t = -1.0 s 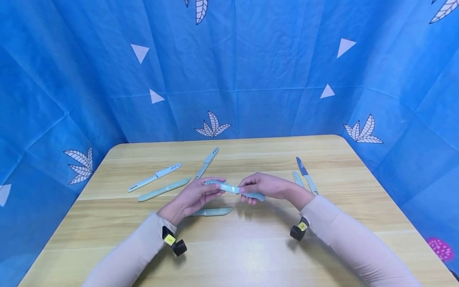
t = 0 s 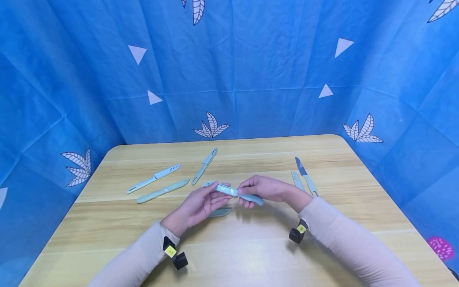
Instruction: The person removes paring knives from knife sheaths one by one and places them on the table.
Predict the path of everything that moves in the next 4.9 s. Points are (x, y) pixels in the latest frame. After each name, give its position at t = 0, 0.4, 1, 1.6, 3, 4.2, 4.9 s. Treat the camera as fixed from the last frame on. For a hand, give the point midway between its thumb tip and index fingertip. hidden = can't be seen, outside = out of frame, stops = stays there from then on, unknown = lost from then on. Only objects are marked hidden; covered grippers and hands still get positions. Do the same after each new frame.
right hand: (235, 196) (235, 197) (235, 199) (236, 200) (239, 198) (243, 199) (247, 199)

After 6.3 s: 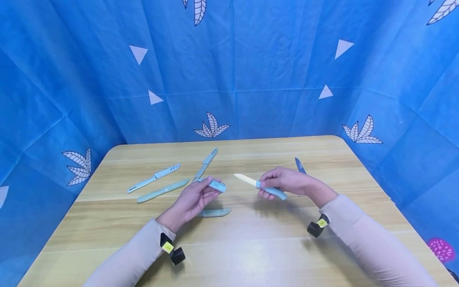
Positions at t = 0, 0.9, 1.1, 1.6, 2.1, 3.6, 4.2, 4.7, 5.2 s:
light blue paring knife: (261, 186) (266, 177) (268, 176) (271, 170) (275, 171) (282, 168) (284, 170) (286, 171) (286, 174)
light blue knife sheath: (215, 185) (220, 180) (221, 178) (228, 173) (235, 172) (257, 168) (265, 170) (269, 171) (274, 176)
left hand: (211, 179) (216, 177) (217, 174) (224, 171) (232, 168) (257, 167) (264, 168) (269, 168) (274, 174)
right hand: (257, 188) (262, 179) (264, 177) (267, 171) (270, 170) (278, 168) (280, 169) (283, 171) (283, 173)

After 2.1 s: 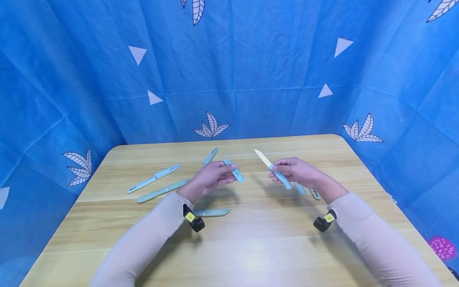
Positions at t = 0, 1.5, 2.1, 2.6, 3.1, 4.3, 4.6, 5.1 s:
light blue paring knife: (275, 170) (282, 169) (283, 170) (286, 171) (286, 174) (286, 177) stops
light blue knife sheath: (235, 171) (257, 168) (264, 170) (269, 170) (273, 175) (278, 180) stops
left hand: (232, 168) (256, 166) (264, 167) (269, 168) (273, 173) (277, 178) stops
right hand: (269, 170) (277, 167) (280, 168) (282, 170) (282, 172) (282, 175) stops

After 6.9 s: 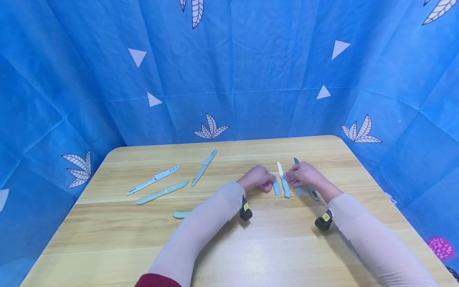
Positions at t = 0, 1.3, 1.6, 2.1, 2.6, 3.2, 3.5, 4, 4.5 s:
left hand: (271, 182) (266, 178) (263, 178) (260, 184) (250, 188) (235, 190) (226, 190) (213, 194) (204, 200)
right hand: (283, 177) (281, 170) (277, 170) (269, 171) (263, 173) (253, 180) (250, 184) (242, 190) (234, 196)

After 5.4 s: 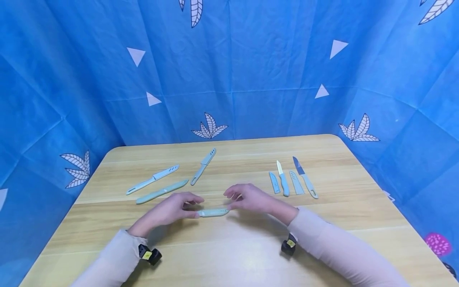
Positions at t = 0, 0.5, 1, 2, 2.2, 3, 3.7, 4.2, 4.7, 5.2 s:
mint green paring knife: (199, 213) (199, 213) (197, 213) (199, 215) (199, 215) (205, 217) (209, 208) (214, 200) (218, 199) (221, 196)
mint green knife sheath: (214, 213) (214, 213) (213, 213) (214, 213) (214, 212) (219, 200) (211, 184) (208, 177) stops
left hand: (199, 208) (199, 211) (199, 214) (199, 216) (199, 216) (210, 211) (207, 197) (208, 190) (210, 188) (209, 183)
right hand: (222, 202) (219, 206) (218, 210) (219, 214) (219, 213) (221, 194) (221, 195) (217, 205) (218, 210) (222, 206)

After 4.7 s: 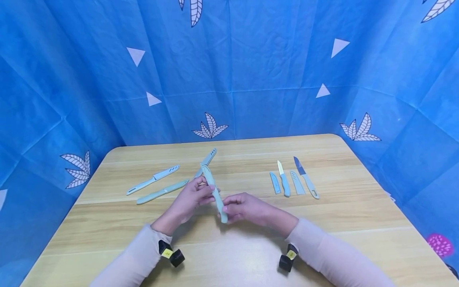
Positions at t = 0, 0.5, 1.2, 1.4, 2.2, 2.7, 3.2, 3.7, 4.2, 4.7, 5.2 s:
mint green paring knife: (218, 199) (221, 196) (223, 196) (225, 196) (231, 202) (233, 205) (235, 206) stops
mint green knife sheath: (209, 178) (208, 178) (209, 178) (209, 180) (215, 190) (216, 196) stops
left hand: (210, 189) (209, 183) (209, 180) (208, 178) (205, 182) (207, 188) stops
right hand: (218, 210) (223, 207) (220, 199) (221, 199) (222, 204) (225, 208) (227, 207) stops

